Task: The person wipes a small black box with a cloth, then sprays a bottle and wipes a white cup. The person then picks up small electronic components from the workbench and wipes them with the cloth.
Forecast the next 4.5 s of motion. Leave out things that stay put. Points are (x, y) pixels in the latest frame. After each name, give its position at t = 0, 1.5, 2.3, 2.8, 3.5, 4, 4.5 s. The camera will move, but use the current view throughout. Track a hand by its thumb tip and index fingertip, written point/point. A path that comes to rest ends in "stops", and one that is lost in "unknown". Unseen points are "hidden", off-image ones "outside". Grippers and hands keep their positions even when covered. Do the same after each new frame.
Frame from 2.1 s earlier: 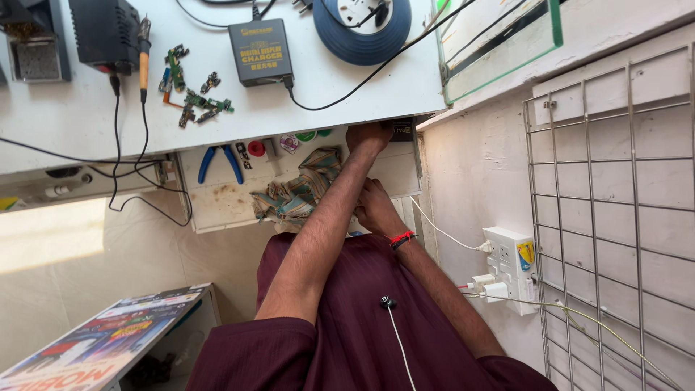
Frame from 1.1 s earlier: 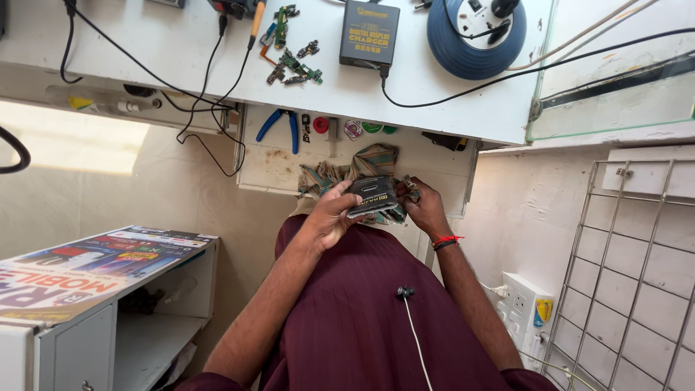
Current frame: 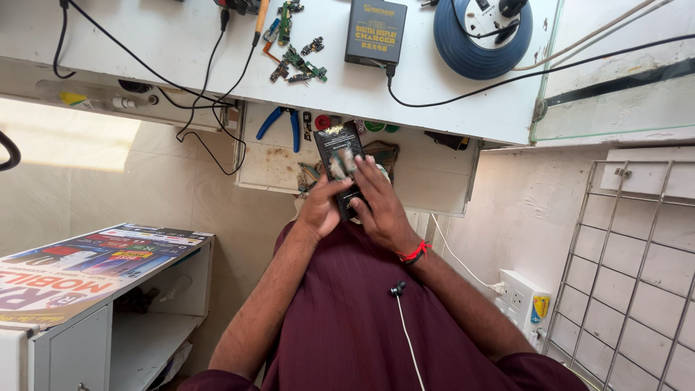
small black box with gold print: (342, 168) (282, 169) (279, 180) (271, 163) (278, 199) (269, 190) (267, 182)
striped teal and beige cloth: (375, 163) (342, 156) (327, 159) (315, 155) (314, 186) (306, 182) (301, 181)
left hand: (347, 179)/(351, 158) (279, 149)/(282, 137) (262, 149)/(298, 150) (263, 146)/(263, 134) (284, 181)/(292, 168) (273, 171)/(280, 157) (270, 158)/(280, 142)
right hand: (353, 199)/(356, 168) (320, 128)/(313, 116) (260, 161)/(265, 121) (287, 176)/(282, 163) (291, 147)/(284, 137) (282, 144)/(275, 132) (287, 139)/(281, 129)

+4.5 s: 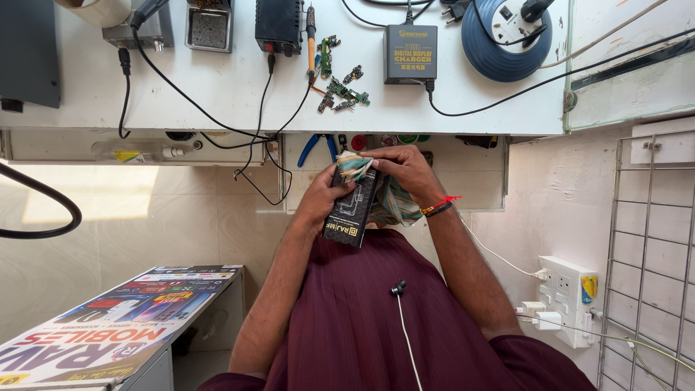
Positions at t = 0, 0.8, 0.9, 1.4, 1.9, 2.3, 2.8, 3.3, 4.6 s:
small black box with gold print: (352, 204) (348, 184) (341, 187) (342, 180) (383, 211) (366, 200) (365, 202) (368, 209) (371, 192)
striped teal and beige cloth: (391, 199) (401, 166) (399, 168) (399, 159) (371, 146) (403, 141) (394, 153) (413, 172) (414, 169)
left hand: (355, 182)/(356, 165) (338, 173)/(333, 164) (330, 175)/(323, 165) (325, 179)/(313, 170) (386, 198)/(384, 187) (360, 169)/(366, 171) (365, 167)/(357, 165) (367, 171)/(359, 170) (370, 156)/(359, 148)
right hand: (373, 162)/(364, 154) (375, 176)/(368, 170) (375, 189)/(368, 177) (381, 184)/(389, 167) (381, 168)/(378, 162) (409, 158)/(406, 151) (384, 170)/(382, 154) (374, 182)/(373, 155) (396, 186)/(390, 155)

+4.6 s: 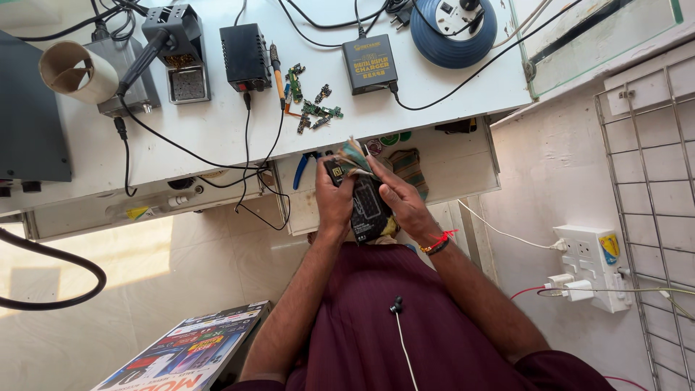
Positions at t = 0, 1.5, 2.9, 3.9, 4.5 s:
small black box with gold print: (364, 200) (373, 175) (382, 192) (375, 187) (370, 185)
striped teal and beige cloth: (396, 168) (392, 203) (389, 147) (386, 151) (396, 167)
left hand: (354, 167)/(343, 162) (360, 170)/(355, 163) (387, 193)/(376, 170) (376, 188)/(364, 159) (373, 189)/(344, 159)
right hand: (382, 188)/(372, 161) (411, 149)/(412, 134) (401, 149)/(399, 114) (394, 150)/(397, 134) (403, 163)/(401, 151)

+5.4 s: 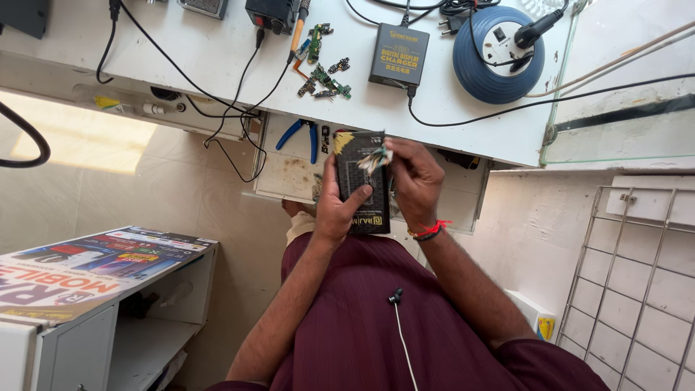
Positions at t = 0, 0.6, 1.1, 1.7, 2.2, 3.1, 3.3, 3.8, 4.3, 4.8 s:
small black box with gold print: (362, 182) (369, 193) (349, 179) (325, 166) (308, 155) (316, 167) (291, 147) (305, 170) (283, 162) (313, 200)
striped teal and beige cloth: (379, 161) (386, 164) (373, 151) (354, 144) (330, 161) (337, 151) (347, 170) (346, 159) (315, 162) (348, 154)
left hand: (369, 187)/(345, 149) (377, 199)/(350, 161) (357, 185)/(337, 146) (331, 173)/(316, 126) (313, 161)/(296, 118) (321, 173)/(307, 133) (298, 142)/(280, 117) (291, 140)/(316, 126) (256, 132)/(292, 129) (307, 158)/(332, 164)
right hand: (392, 154)/(386, 147) (400, 153)/(393, 145) (386, 139)/(378, 131) (366, 132)/(363, 119) (343, 150)/(336, 140) (346, 152)/(342, 145) (318, 192)/(314, 181) (321, 181)/(306, 152) (316, 174)/(312, 173) (305, 166)/(311, 129)

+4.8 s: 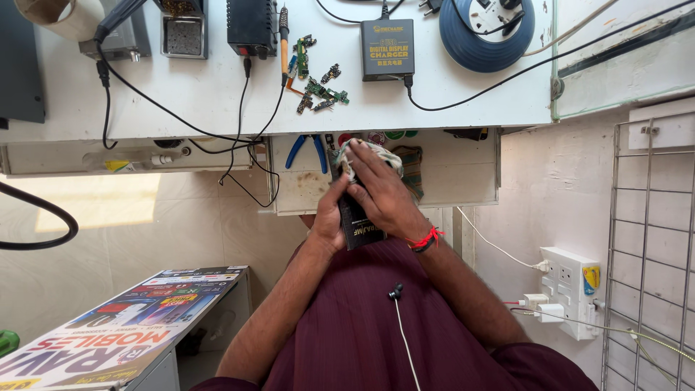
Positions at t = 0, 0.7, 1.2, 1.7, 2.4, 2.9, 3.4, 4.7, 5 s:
small black box with gold print: (358, 212) (366, 208) (337, 175) (356, 158) (454, 160) (467, 133) (479, 126) (491, 131) (491, 130)
striped teal and beige cloth: (389, 163) (391, 153) (394, 174) (404, 184) (416, 191) (453, 190) (455, 186) (439, 175) (434, 175)
left hand: (344, 174)/(367, 172) (371, 197)/(365, 168) (330, 163)/(312, 147) (371, 176)/(351, 144) (464, 172)/(459, 155) (472, 112)/(462, 105) (473, 108)/(465, 106) (489, 108)/(483, 105) (488, 106)/(483, 102)
right hand: (350, 184)/(349, 147) (382, 155)/(372, 148) (362, 206)/(354, 196) (396, 191)/(389, 192) (489, 187)/(472, 191) (491, 188)/(479, 195) (493, 188)/(482, 192) (501, 178)/(493, 177) (500, 179)/(492, 181)

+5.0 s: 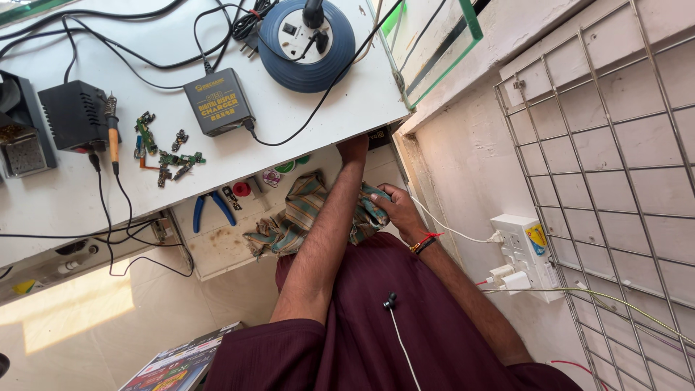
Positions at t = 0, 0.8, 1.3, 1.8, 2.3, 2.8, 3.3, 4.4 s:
striped teal and beige cloth: (307, 212) (327, 203) (280, 208) (247, 233) (255, 222) (239, 230) (234, 233) (261, 206)
grey digital display charger: (218, 102) (218, 102) (218, 102) (218, 102) (218, 102) (218, 102) (218, 102) (194, 75)
left hand: (358, 119)/(354, 116) (332, 232)/(310, 193) (288, 254)/(271, 216) (255, 266)/(250, 235) (246, 269)/(246, 251) (265, 249)/(257, 217) (279, 218)/(289, 213) (177, 93)/(113, 82)
right hand: (373, 195)/(370, 197) (356, 171)/(370, 138) (290, 149)/(311, 109) (261, 223)/(244, 235) (296, 171)/(282, 158) (270, 216)/(273, 199) (290, 213)/(298, 200) (222, 148)/(218, 102)

